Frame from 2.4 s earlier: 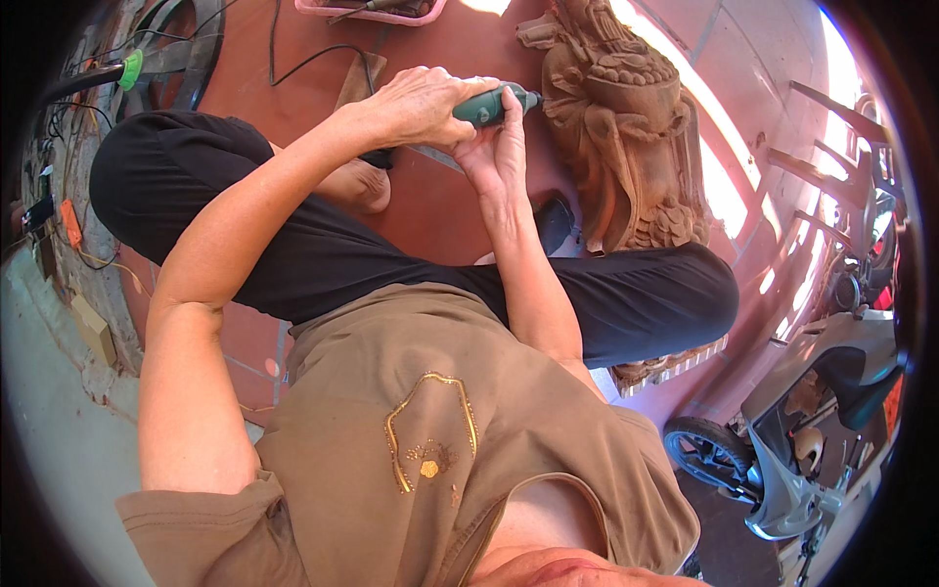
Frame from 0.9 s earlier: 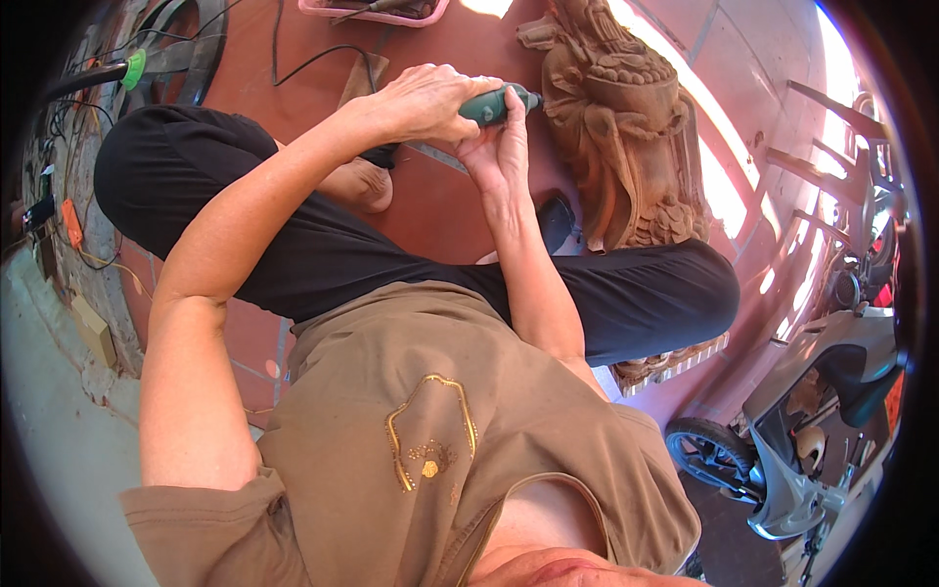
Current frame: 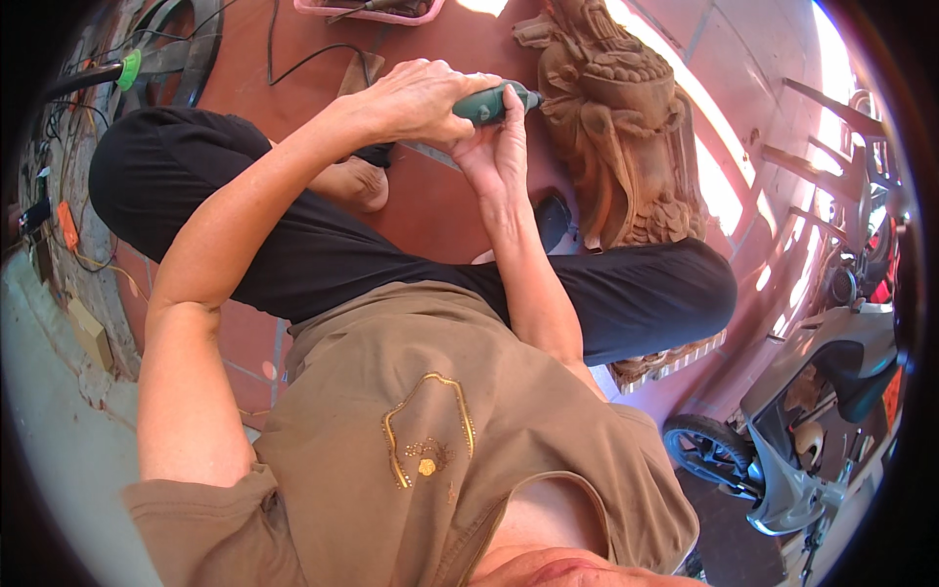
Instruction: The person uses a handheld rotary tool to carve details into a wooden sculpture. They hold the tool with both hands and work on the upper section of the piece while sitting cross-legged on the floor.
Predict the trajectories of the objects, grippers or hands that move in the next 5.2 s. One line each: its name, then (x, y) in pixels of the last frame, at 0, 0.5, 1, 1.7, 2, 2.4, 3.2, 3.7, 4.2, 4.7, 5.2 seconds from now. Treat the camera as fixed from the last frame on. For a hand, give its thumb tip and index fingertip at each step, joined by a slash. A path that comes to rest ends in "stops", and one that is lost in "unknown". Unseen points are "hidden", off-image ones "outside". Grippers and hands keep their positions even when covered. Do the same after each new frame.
green handheld rotary tool: (491, 104) (503, 103) (516, 100) (514, 102) (505, 104) (497, 108) (488, 110) (482, 109) (462, 49) (483, 78) (492, 86)
left hand: (462, 120)/(501, 82) (471, 120)/(511, 78) (492, 120)/(522, 76) (485, 116)/(521, 79) (473, 119)/(512, 84) (463, 125)/(502, 87) (449, 126)/(493, 87) (448, 136)/(489, 81) (397, 76)/(477, 13) (447, 105)/(484, 52) (450, 109)/(495, 57)
right hand: (513, 87)/(486, 78) (523, 86)/(495, 77) (536, 84)/(512, 76) (531, 85)/(511, 78) (521, 87)/(500, 81) (514, 92)/(487, 83) (508, 94)/(480, 87) (504, 98)/(470, 89) (502, 43)/(441, 31) (501, 69)/(470, 70) (508, 81)/(483, 80)

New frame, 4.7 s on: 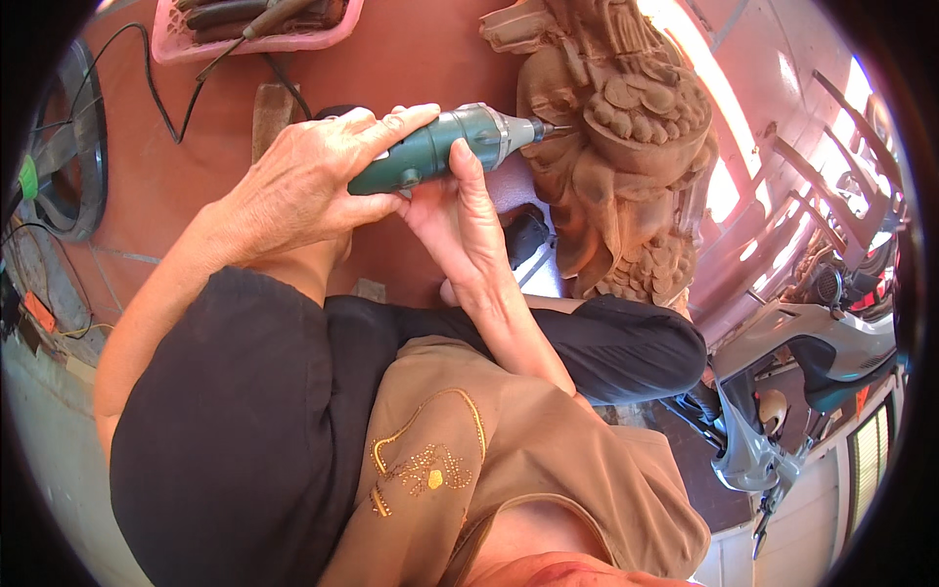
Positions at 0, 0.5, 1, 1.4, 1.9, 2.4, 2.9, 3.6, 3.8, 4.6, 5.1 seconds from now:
green handheld rotary tool: (439, 148) (453, 148) (463, 147) (456, 152) (446, 161) (437, 166) (424, 179) (443, 161) (455, 154) (449, 158) (442, 167)
left hand: (391, 201)/(437, 108) (397, 195)/(455, 106) (412, 195)/(461, 109) (409, 203)/(454, 117) (403, 210)/(445, 124) (381, 214)/(438, 127) (378, 217)/(421, 142) (386, 207)/(442, 124) (394, 195)/(447, 115) (392, 203)/(446, 121) (398, 206)/(440, 130)
right hand: (465, 138)/(419, 115) (476, 143)/(439, 117) (482, 140)/(449, 118) (478, 147)/(443, 123) (468, 156)/(439, 130) (455, 164)/(430, 136) (440, 176)/(413, 148) (460, 157)/(433, 134) (475, 147)/(447, 122) (466, 155)/(443, 129) (458, 163)/(432, 134)

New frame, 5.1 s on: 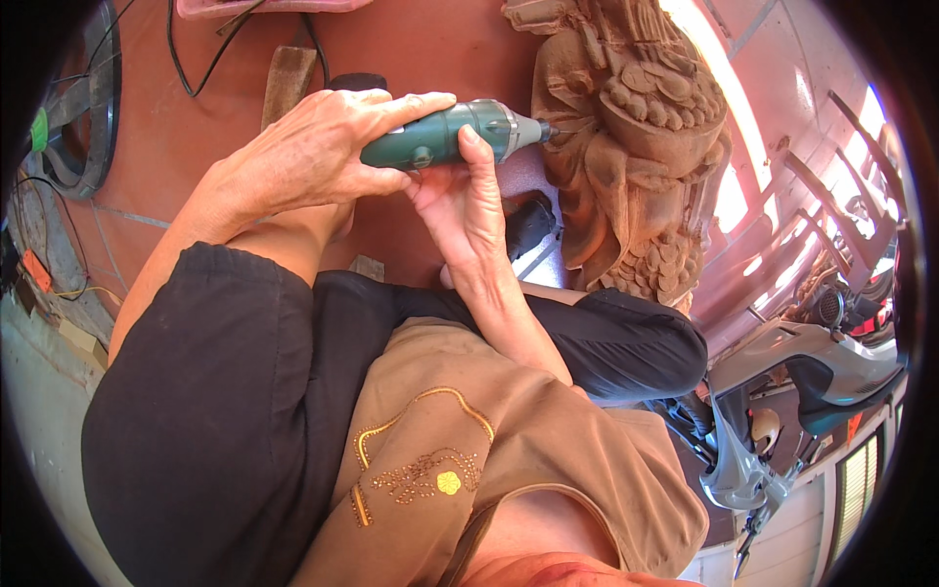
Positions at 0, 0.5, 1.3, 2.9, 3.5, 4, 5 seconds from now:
green handheld rotary tool: (449, 135) (436, 141) (425, 145) (429, 147) (426, 146) (435, 144) (438, 142)
left hand: (402, 171)/(450, 96) (373, 185)/(437, 100) (365, 190)/(419, 108) (368, 194)/(426, 110) (377, 181)/(422, 110) (370, 188)/(433, 107) (384, 181)/(436, 105)
right hand: (466, 132)/(440, 105) (452, 136)/(425, 110) (438, 142)/(416, 116) (444, 143)/(418, 118) (442, 143)/(414, 118) (450, 140)/(425, 114) (452, 139)/(428, 114)

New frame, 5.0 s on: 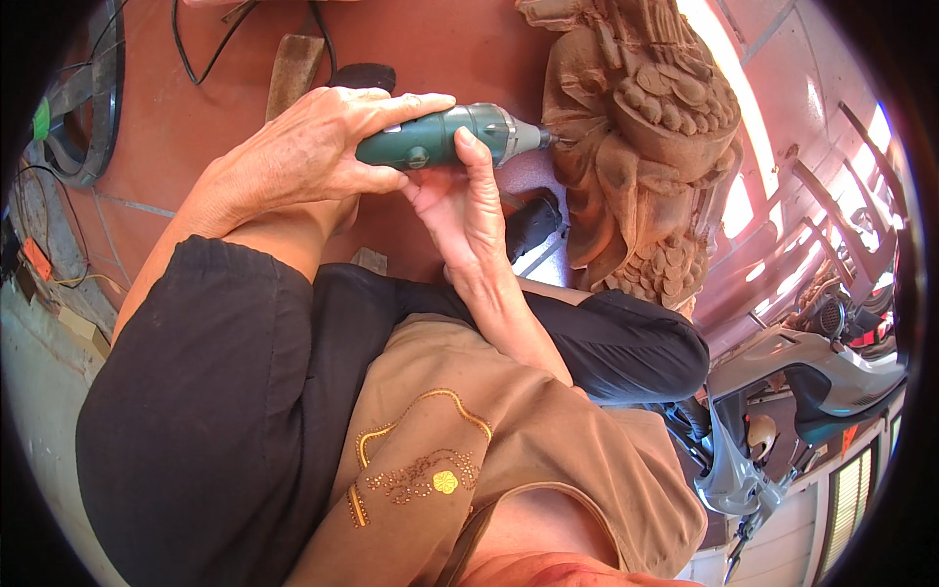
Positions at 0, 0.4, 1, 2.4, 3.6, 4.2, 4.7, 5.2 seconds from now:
left hand: (392, 175)/(447, 99) (386, 177)/(448, 97) (385, 173)/(445, 96) (380, 182)/(426, 99) (380, 181)/(433, 102) (382, 179)/(441, 99) (398, 168)/(450, 92) (381, 175)/(440, 98)
right hand: (462, 134)/(438, 108) (461, 132)/(438, 106) (458, 135)/(434, 109) (443, 134)/(418, 111) (449, 136)/(424, 112) (455, 135)/(428, 108) (466, 127)/(441, 104) (454, 135)/(427, 111)

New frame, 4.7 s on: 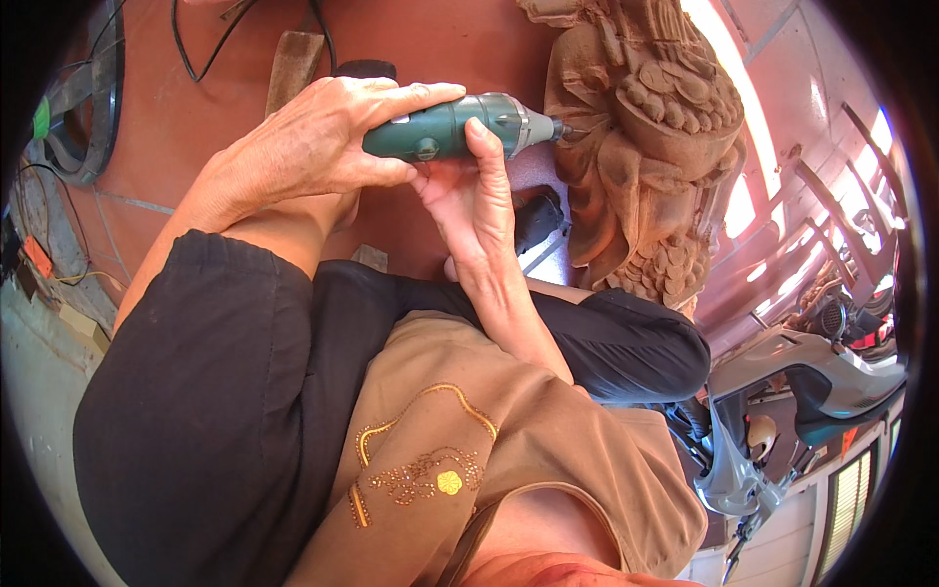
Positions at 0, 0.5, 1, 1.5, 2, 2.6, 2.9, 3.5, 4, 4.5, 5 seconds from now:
green handheld rotary tool: (456, 128) (438, 136) (449, 120) (496, 98) (492, 104) (469, 117) (462, 123) (504, 100) (482, 109) (466, 121) (492, 104)
left hand: (403, 164)/(456, 89) (385, 170)/(446, 95) (382, 155)/(452, 80) (430, 124)/(508, 56) (424, 130)/(504, 62) (402, 149)/(480, 76) (393, 155)/(471, 81) (438, 125)/(513, 58) (416, 133)/(494, 63) (394, 152)/(472, 78) (424, 131)/(501, 61)
right hand: (472, 125)/(447, 101) (459, 132)/(433, 108) (471, 118)/(445, 87) (525, 97)/(487, 67) (519, 102)/(484, 70) (494, 120)/(462, 86) (487, 125)/(457, 91) (530, 101)/(499, 67) (511, 109)/(479, 74) (488, 123)/(459, 89) (519, 101)/(487, 69)

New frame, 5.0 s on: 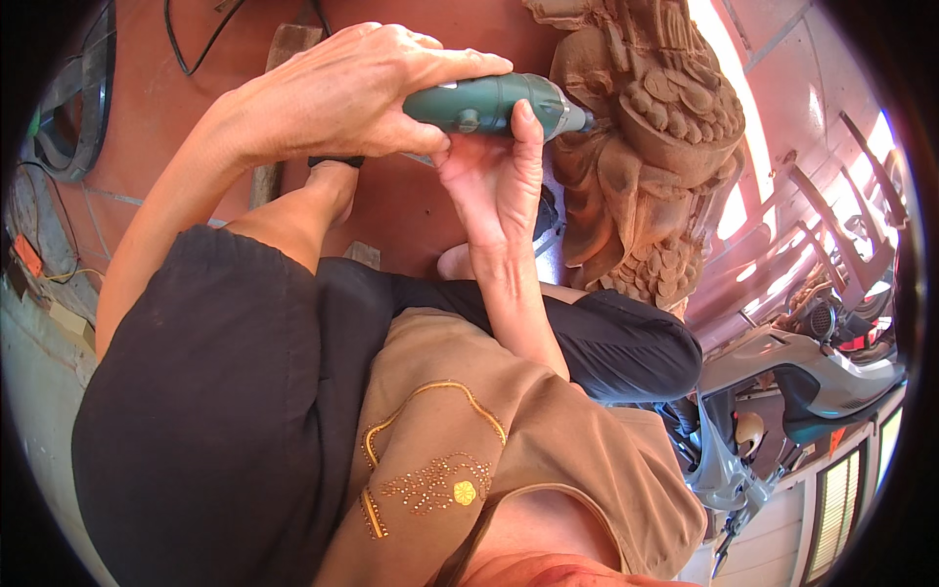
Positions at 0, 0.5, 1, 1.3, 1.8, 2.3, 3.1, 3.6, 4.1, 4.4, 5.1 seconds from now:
green handheld rotary tool: (494, 106) (480, 112) (455, 122) (480, 114) (469, 121) (454, 136) (498, 106) (485, 115) (468, 127) (465, 132) (456, 136)
left hand: (423, 132)/(506, 62) (412, 139)/(494, 66) (397, 156)/(465, 81) (417, 145)/(486, 75) (401, 152)/(483, 79) (393, 163)/(461, 95) (433, 133)/(509, 63) (424, 140)/(492, 76) (408, 153)/(477, 87) (392, 163)/(480, 88) (384, 166)/(472, 92)
right hand: (523, 104)/(489, 68) (508, 113)/(476, 76) (481, 126)/(452, 90) (507, 113)/(474, 79) (496, 124)/(464, 86) (475, 138)/(444, 99) (525, 105)/(492, 69) (512, 120)/(485, 80) (496, 137)/(467, 90) (489, 144)/(462, 93) (482, 141)/(459, 98)

